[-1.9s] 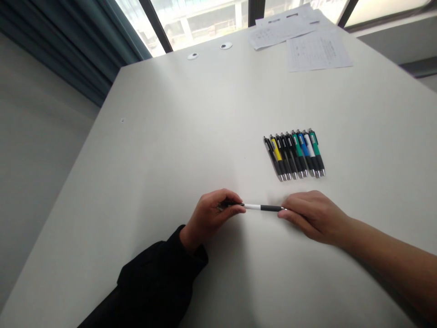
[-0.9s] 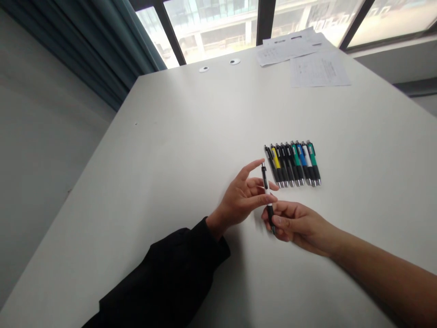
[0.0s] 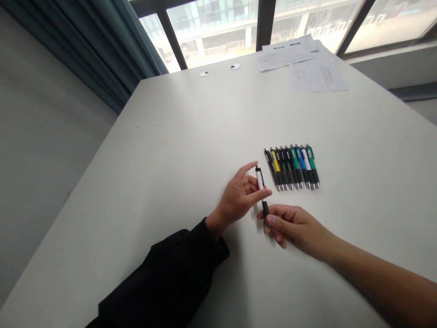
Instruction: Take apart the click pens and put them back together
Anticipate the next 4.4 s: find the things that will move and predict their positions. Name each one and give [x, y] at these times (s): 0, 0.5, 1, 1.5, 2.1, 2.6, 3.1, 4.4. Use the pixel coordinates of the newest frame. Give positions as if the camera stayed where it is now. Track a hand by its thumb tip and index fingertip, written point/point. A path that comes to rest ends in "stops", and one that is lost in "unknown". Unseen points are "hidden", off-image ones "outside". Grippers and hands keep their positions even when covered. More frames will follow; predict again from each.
white click pen with black grip: [263, 195] [268, 177] [269, 168] [271, 164] stops
row of assorted click pens: [290, 169] [290, 169] [290, 169] [290, 169] [290, 169] [290, 169] [290, 169] [283, 157]
left hand: [273, 193]/[258, 163] [269, 168]/[259, 149] [265, 165]/[263, 159] [252, 198]/[251, 194] [238, 286]/[249, 230] [245, 263]/[250, 226] [273, 207]/[278, 176] [315, 202]/[325, 174]
right hand: [265, 217]/[266, 229] [271, 198]/[274, 206] [271, 191]/[273, 198] [277, 218]/[284, 226] [310, 264]/[290, 231] [319, 236]/[307, 212] [311, 176]/[312, 159] [338, 164]/[323, 155]

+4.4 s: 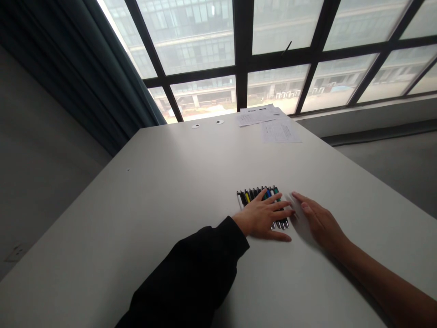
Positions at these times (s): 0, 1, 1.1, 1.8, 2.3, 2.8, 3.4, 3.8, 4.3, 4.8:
white click pen with black grip: [241, 203] [242, 203] [242, 204] [242, 203] [225, 209] [198, 213] [189, 213] [187, 213] stops
green click pen with black grip: [281, 205] [283, 205] [283, 206] [276, 205] [260, 208] [236, 210] [230, 210] stops
row of assorted click pens: [260, 198] [262, 199] [262, 199] [257, 199] [242, 203] [219, 205] [214, 206] [217, 214] stops
left hand: [292, 242]/[296, 213] [292, 232]/[296, 209] [292, 231]/[295, 209] [283, 230]/[288, 209] [267, 234]/[273, 212] [242, 235]/[250, 214] [239, 244]/[245, 208] [225, 234]/[223, 209] [220, 251]/[219, 226] [219, 250]/[218, 226]
right hand: [303, 203]/[292, 195] [288, 218]/[291, 213] [288, 221]/[294, 220] [281, 223]/[286, 224] [266, 226]/[272, 229] [243, 227]/[245, 229] [236, 227]/[242, 228] [241, 227]/[246, 232] [239, 230]/[243, 234] [239, 230]/[243, 235]

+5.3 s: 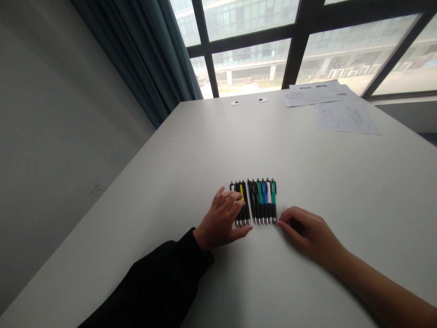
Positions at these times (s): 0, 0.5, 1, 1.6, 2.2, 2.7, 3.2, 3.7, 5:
white click pen with black grip: [232, 190] [232, 190] [232, 190] [232, 190] [232, 190] [232, 190] [235, 199] [238, 198] [238, 194]
left hand: [252, 228]/[246, 206] [255, 233]/[251, 206] [256, 231]/[253, 201] [252, 226]/[248, 205] [252, 220]/[243, 199] [247, 216]/[245, 196] [243, 225]/[239, 206] [246, 224]/[243, 205] outside/[286, 275]
right hand: [280, 223]/[284, 229] [280, 223]/[284, 229] [279, 223]/[283, 228] [280, 224]/[284, 229] [280, 223]/[283, 229] [279, 223]/[283, 229] [280, 224]/[282, 229] [279, 223]/[282, 229] [324, 318]/[307, 259]

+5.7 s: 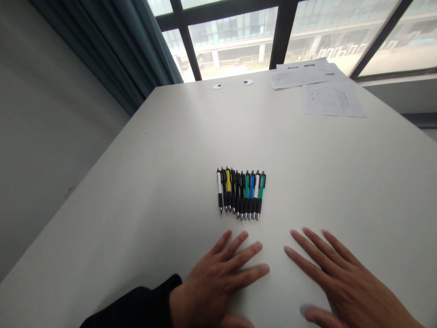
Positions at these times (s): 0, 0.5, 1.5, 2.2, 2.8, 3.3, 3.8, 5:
green click pen with black grip: [261, 195] [261, 195] [261, 195] [261, 195] [261, 195] [293, 228] [290, 233] [300, 250]
left hand: outside/[267, 270] outside/[268, 268] outside/[268, 266] [259, 305]/[261, 259] [269, 225]/[264, 205] [281, 253]/[286, 251] [271, 243]/[268, 239] [262, 249]/[260, 254]
right hand: [303, 304]/[287, 251] [304, 302]/[287, 253] [304, 300]/[289, 254] [303, 298]/[289, 253] [306, 294]/[291, 251] [325, 254]/[321, 226] [330, 248]/[322, 225] [350, 260]/[346, 276]

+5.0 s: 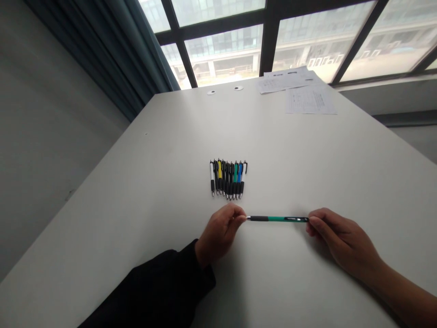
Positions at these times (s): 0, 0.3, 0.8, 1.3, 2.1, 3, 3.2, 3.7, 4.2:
green click pen with black grip: [277, 219] [276, 219] [275, 221] [274, 223] [274, 221] [279, 232] [270, 236] [274, 236] [274, 236]
silver pen tip cone: [249, 218] [247, 218] [246, 218] [245, 221] [245, 215] [304, 233] [300, 234] [291, 236] [292, 238]
left hand: [244, 216]/[243, 222] [244, 215]/[243, 224] [243, 213]/[241, 227] [243, 214]/[237, 230] [243, 211]/[244, 220] [280, 237]/[283, 235] [284, 246]/[281, 238] [275, 240]/[273, 239] [275, 241]/[274, 239]
right hand: [310, 218]/[311, 233] [309, 218]/[311, 236] [308, 226]/[311, 242] [307, 223]/[314, 246] [307, 228]/[310, 246] [304, 251]/[302, 259] [296, 239]/[302, 255] [294, 238]/[292, 240] [296, 241]/[293, 241]

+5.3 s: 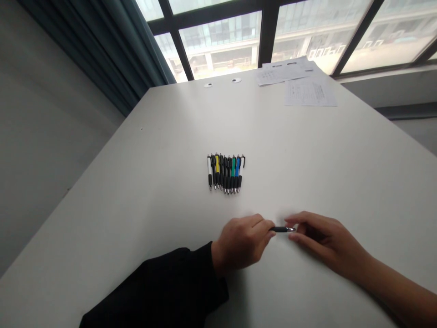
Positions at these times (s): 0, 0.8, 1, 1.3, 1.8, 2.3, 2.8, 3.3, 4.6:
green click pen with black grip: [272, 229] [273, 229] [273, 229] [273, 229] [273, 229] [271, 229] [270, 229] [270, 229] [261, 230]
silver pen tip cone: [291, 230] [293, 228] [294, 228] [293, 229] [293, 229] [294, 215] stops
left hand: [273, 234]/[274, 229] [273, 234]/[274, 229] [273, 234]/[274, 229] [273, 235]/[274, 230] [273, 235]/[274, 230] [272, 234]/[272, 231] [272, 234]/[272, 230] [272, 234]/[272, 230] [272, 233]/[253, 236]
right hand: [292, 235]/[287, 229] [293, 232]/[291, 233] [294, 232]/[292, 233] [294, 230]/[290, 231] [295, 234]/[292, 234] [301, 218]/[293, 216] [298, 222]/[285, 216] [300, 235]/[291, 229] [301, 216]/[294, 214]

